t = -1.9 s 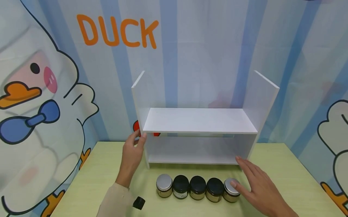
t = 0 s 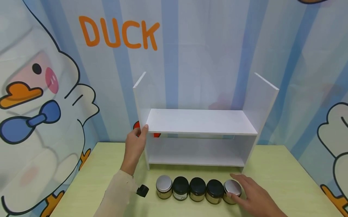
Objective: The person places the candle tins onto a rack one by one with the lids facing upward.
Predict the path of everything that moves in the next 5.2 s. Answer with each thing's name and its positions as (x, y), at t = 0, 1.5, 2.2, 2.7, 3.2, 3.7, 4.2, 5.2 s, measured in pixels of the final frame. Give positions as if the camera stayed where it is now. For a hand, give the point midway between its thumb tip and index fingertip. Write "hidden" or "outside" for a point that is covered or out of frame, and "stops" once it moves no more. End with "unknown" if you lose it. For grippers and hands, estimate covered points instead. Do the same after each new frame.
amber candle jar with silver lid: (232, 192) (232, 192) (232, 192) (232, 193) (232, 192) (233, 189) (234, 184) (237, 174)
right hand: (224, 178) (224, 181) (224, 180) (225, 181) (225, 180) (226, 177) (228, 173) (231, 164)

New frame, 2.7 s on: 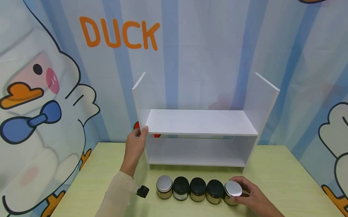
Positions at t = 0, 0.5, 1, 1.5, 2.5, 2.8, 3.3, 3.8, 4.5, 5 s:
amber candle jar with silver lid: (233, 193) (233, 192) (234, 190) (235, 184) (237, 175) (238, 171) (239, 166) (240, 162) (241, 153) (242, 147)
right hand: (225, 181) (225, 180) (226, 178) (228, 173) (231, 164) (231, 160) (232, 156) (233, 151) (235, 143) (237, 137)

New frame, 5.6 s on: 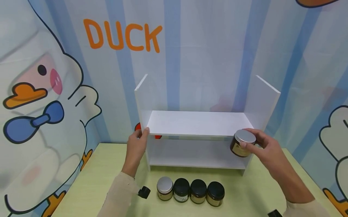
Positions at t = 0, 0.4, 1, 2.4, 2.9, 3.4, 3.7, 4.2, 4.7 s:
amber candle jar with silver lid: (243, 143) (242, 140) (240, 137) (239, 132) (238, 131) (238, 131) (237, 130) (237, 129) (236, 126)
right hand: (237, 134) (236, 132) (235, 129) (233, 124) (233, 124) (232, 123) (232, 122) (231, 120) (230, 117)

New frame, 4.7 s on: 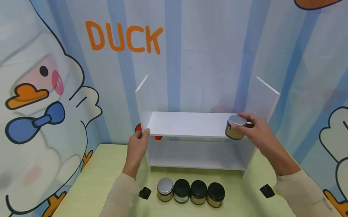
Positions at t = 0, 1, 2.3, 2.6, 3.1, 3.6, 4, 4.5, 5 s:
amber candle jar with silver lid: (236, 127) (234, 124) (233, 120) stops
right hand: (230, 118) (227, 116) (226, 112) (227, 111) (227, 110) (227, 109) (227, 110) (227, 109) (230, 107)

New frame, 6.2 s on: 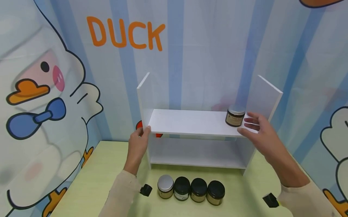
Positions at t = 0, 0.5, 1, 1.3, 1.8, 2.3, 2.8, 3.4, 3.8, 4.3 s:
right hand: (237, 119) (235, 127) (233, 133) (230, 139) (227, 146) (223, 154) (219, 161) (216, 167) (214, 172) (212, 176)

